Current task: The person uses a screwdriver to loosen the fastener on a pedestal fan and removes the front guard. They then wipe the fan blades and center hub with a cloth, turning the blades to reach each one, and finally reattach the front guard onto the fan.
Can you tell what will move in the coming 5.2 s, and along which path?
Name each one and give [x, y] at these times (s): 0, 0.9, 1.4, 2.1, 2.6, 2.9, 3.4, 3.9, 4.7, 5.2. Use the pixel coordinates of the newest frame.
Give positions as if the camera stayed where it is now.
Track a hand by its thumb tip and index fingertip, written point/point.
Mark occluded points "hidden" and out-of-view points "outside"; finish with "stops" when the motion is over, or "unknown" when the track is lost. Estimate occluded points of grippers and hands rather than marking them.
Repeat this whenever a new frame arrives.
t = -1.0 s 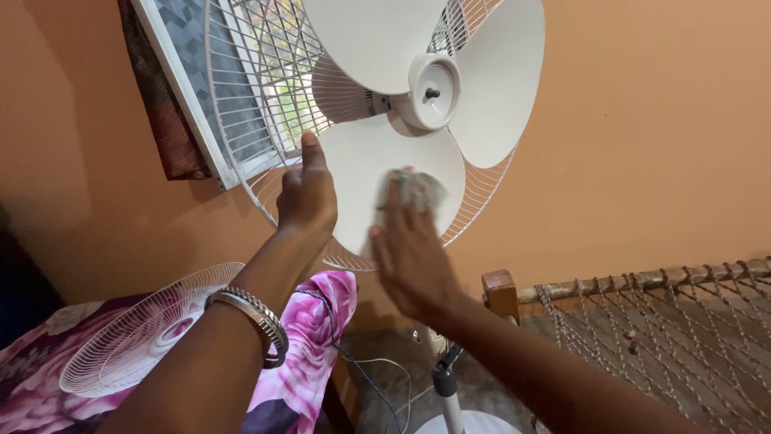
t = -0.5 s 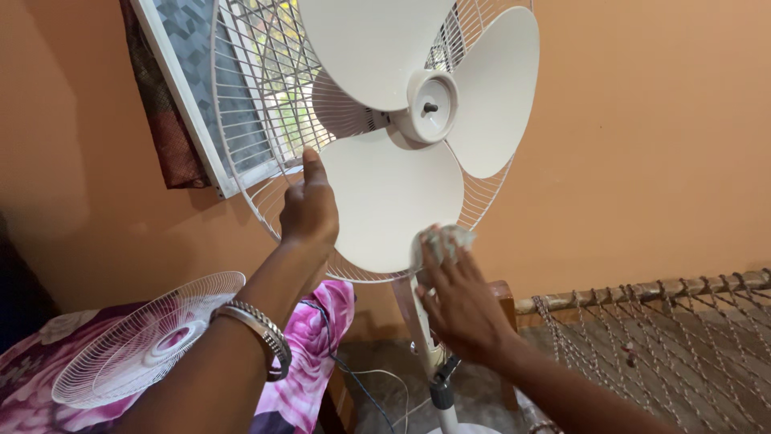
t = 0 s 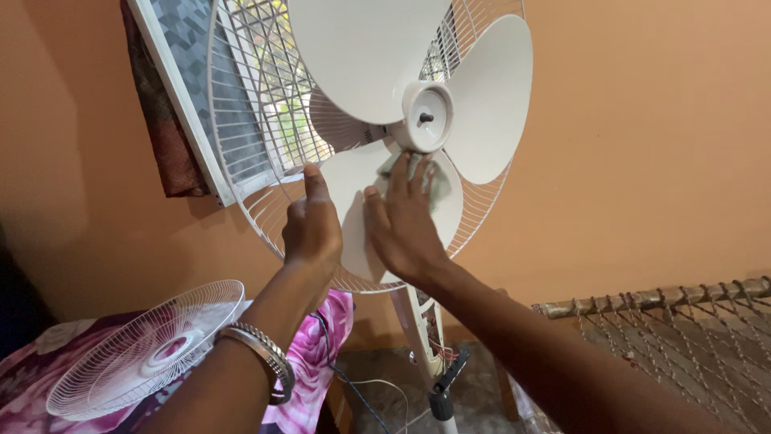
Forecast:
small grey-green cloth: [418, 178] [402, 261] [345, 228] [438, 237] [397, 263] [390, 240] [383, 176] [409, 203] [378, 173] [454, 197]
white three-blade fan rotor: [424, 117] [420, 125] [414, 132] [418, 131] [410, 128] [416, 131] [414, 132] [417, 131] stops
left hand: [310, 166]/[325, 202] [301, 177]/[326, 206] [298, 184]/[329, 203] [324, 206]/[347, 244] [335, 118]/[352, 41] [319, 89]/outside [309, 120]/[288, 13] [336, 123]/[332, 61] [338, 150]/[347, 190] [347, 191]/[350, 193]
right hand: [369, 189]/[410, 152] [386, 315]/[384, 265] [321, 284]/[310, 233] [402, 258]/[437, 222] [363, 286]/[402, 235] [370, 273]/[397, 223] [369, 190]/[396, 165] [365, 231]/[398, 182] [325, 211]/[335, 182] [414, 206]/[455, 183]

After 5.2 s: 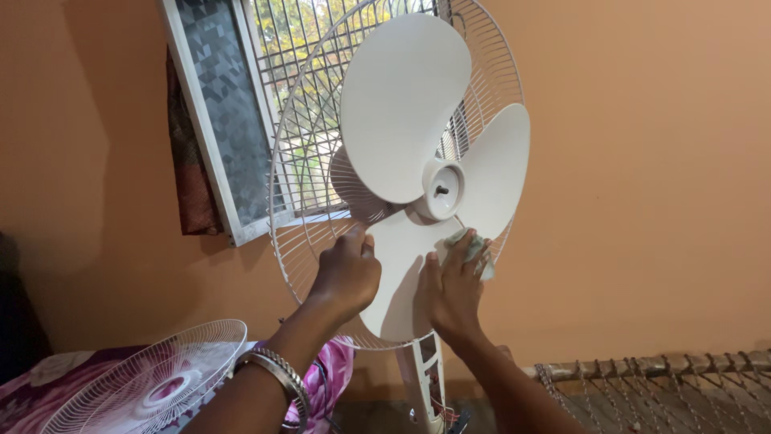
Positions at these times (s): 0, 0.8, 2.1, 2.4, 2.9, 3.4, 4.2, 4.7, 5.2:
small grey-green cloth: [470, 252] [435, 276] [410, 290] [436, 255] [378, 280] [461, 270] [461, 204] [427, 143] [438, 142]
left hand: [367, 243]/[368, 244] [362, 232]/[359, 242] [356, 231]/[354, 248] [357, 227]/[354, 244] [350, 228]/[350, 242] [364, 241]/[352, 250] [364, 224]/[364, 213] [360, 153]/[322, 42] [377, 143]/[353, 58]
right hand: [430, 259]/[470, 237] [400, 291]/[424, 259] [368, 331]/[402, 275] [396, 273]/[426, 237] [338, 334]/[341, 285] [429, 284]/[463, 253] [425, 230]/[464, 181] [388, 169]/[436, 122] [419, 148]/[443, 134]

